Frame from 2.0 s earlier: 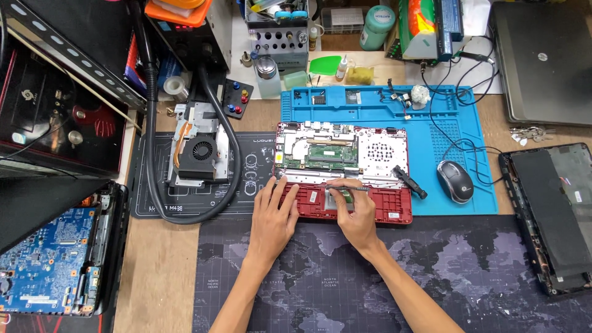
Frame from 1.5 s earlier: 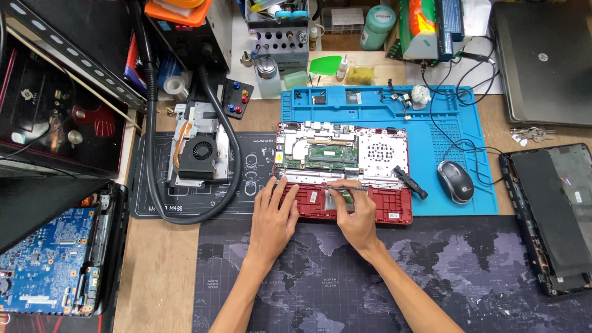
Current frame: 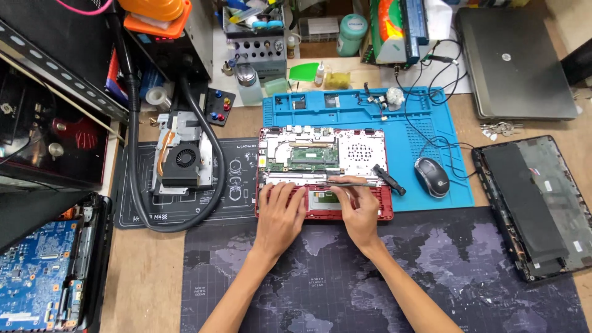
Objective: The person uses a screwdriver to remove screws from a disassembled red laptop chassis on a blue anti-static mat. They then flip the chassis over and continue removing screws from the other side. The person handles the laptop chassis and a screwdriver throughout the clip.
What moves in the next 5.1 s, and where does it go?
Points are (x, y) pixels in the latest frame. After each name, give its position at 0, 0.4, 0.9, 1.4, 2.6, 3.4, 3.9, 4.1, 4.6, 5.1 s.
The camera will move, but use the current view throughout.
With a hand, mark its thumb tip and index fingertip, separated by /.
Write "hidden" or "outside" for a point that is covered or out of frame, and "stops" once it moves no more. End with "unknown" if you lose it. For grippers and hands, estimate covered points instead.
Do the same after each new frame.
metal tweezers: (350, 183) (350, 182) (349, 183) (348, 183) (354, 178) (368, 180) (375, 189) stops
left hand: (302, 199)/(304, 190) (304, 197)/(307, 187) (302, 194)/(305, 186) (300, 194)/(303, 188) (297, 196)/(303, 190) (313, 199)/(319, 187) (325, 197)/(329, 187) stops
right hand: (335, 186)/(336, 180) (332, 185)/(334, 179) (332, 184)/(333, 179) (334, 184)/(335, 182) (334, 182)/(336, 179) (352, 183)/(353, 179) (358, 189)/(361, 185) stops

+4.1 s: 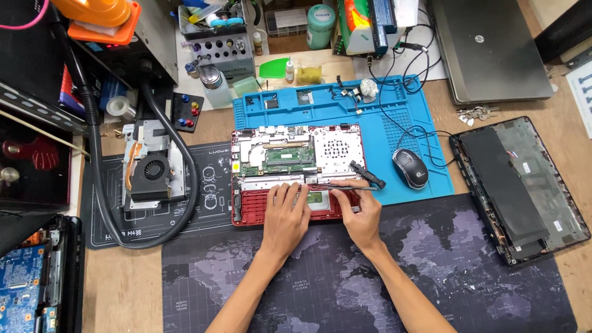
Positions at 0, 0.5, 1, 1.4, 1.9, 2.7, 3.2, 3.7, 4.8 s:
metal tweezers: (352, 187) (350, 188) (350, 187) (345, 192) (373, 180) (374, 174) (367, 191) (338, 196) (335, 190)
left hand: (302, 201)/(306, 188) (304, 203)/(308, 189) (304, 200)/(310, 187) (304, 202)/(312, 189) (308, 203)/(315, 190) (313, 202)/(322, 185) (309, 205)/(318, 190) stops
right hand: (333, 189)/(336, 186) (335, 188)/(336, 187) (333, 188)/(335, 187) (331, 190)/(329, 190) (360, 179)/(362, 175) (360, 176)/(360, 174) (356, 186)/(354, 183) (335, 189)/(332, 185) (335, 188)/(335, 184)

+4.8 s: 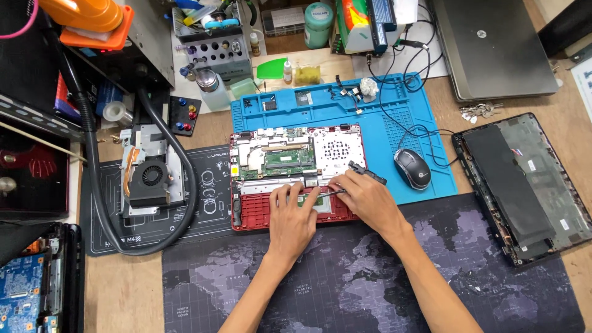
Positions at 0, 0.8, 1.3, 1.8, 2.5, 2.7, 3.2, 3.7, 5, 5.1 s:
metal tweezers: (335, 192) (366, 180) (375, 187) (380, 189) (381, 201) (380, 200) (380, 198) (383, 196) (385, 185) (386, 184)
black laptop speaker module: (368, 174) (368, 176) (373, 189) (373, 190) (372, 191) (370, 190) (369, 187) (368, 188) (367, 195) (367, 194)
left hand: (308, 206)/(317, 190) (314, 202)/(327, 189) (325, 203)/(337, 191) (326, 202)/(336, 190) (340, 200)/(348, 193) (340, 199)/(348, 191) (340, 200)/(348, 192) (345, 203)/(356, 187) stops
right hand: (335, 190)/(335, 186) (364, 184)/(363, 169) (365, 195)/(367, 180) (367, 191)/(369, 184) (367, 195)/(368, 190) (365, 194)/(366, 188) (365, 189)/(367, 185) stops

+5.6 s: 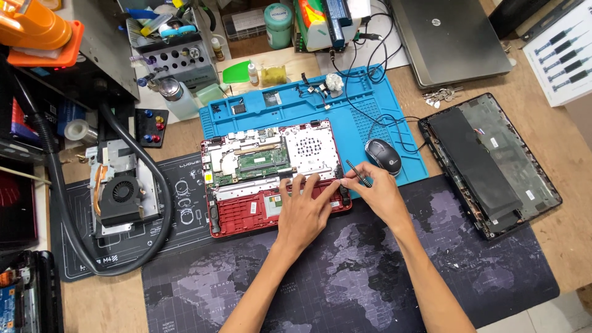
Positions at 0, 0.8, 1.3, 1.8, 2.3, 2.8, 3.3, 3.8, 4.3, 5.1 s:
metal tweezers: (359, 174) (370, 168) (381, 176) (376, 177) (380, 176) (377, 175) (380, 173) (387, 173) (371, 182) (378, 174)
left hand: (326, 201)/(337, 183) (324, 201)/(338, 183) (326, 201)/(338, 184) (326, 201)/(339, 184) (326, 201)/(338, 184) (326, 202)/(339, 184) (326, 202)/(339, 184) (326, 202)/(339, 184) (332, 200)/(329, 198) (327, 201)/(319, 207)
right hand: (343, 183)/(346, 178) (370, 172)/(356, 163) (375, 180)/(374, 173) (371, 181)/(369, 175) (377, 178)/(376, 171) (373, 178)/(372, 168) (377, 175)/(378, 170) (384, 174)/(385, 169) (366, 183)/(369, 178) (375, 179)/(393, 155)

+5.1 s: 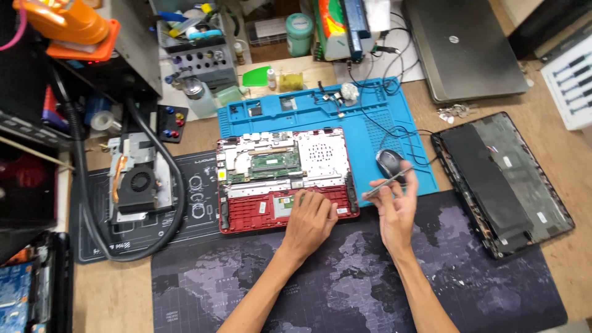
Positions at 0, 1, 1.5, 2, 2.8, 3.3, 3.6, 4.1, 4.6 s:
metal tweezers: (387, 182) (398, 199) (382, 185) (354, 178) (360, 96) (347, 97) (327, 142) (290, 202) (299, 194)
small flat ribbon cable: hidden hidden hidden hidden hidden (335, 92) (304, 130) (273, 192) (266, 194)
left hand: (335, 204)/(327, 210) (228, 185)/(231, 186) (202, 164)/(206, 162) (211, 165)/(212, 152) (216, 163)/(219, 153) (215, 162)/(218, 153) (229, 164)/(229, 158) (259, 197)/(268, 180) (242, 191)/(264, 182)
right hand: (384, 187)/(403, 164) (398, 196)/(384, 201) (377, 192)/(374, 182) (362, 186)/(351, 180) (358, 107)/(357, 101) (351, 101)/(348, 97) (331, 148)/(323, 143) (299, 210)/(287, 202) (306, 201)/(298, 193)

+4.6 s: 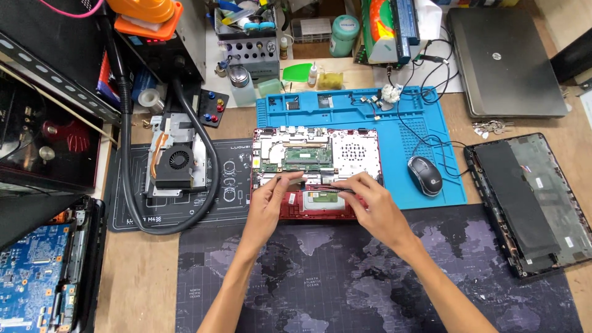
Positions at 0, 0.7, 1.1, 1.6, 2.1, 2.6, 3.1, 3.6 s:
small flat ribbon cable: (303, 184) (314, 186) (316, 186) (323, 184) (322, 185) stops
left hand: (283, 177)/(303, 171) (300, 182)/(319, 177) (303, 181)/(322, 176) (319, 204)/(317, 198) (324, 200)/(324, 196) (316, 207)/(316, 200) stops
right hand: (341, 195)/(333, 187) (346, 190)/(338, 187) (349, 191)/(341, 187) (352, 182)/(347, 183) (353, 183)/(348, 182) (350, 188)/(346, 188) (348, 187)/(344, 189) (351, 189)/(342, 185)

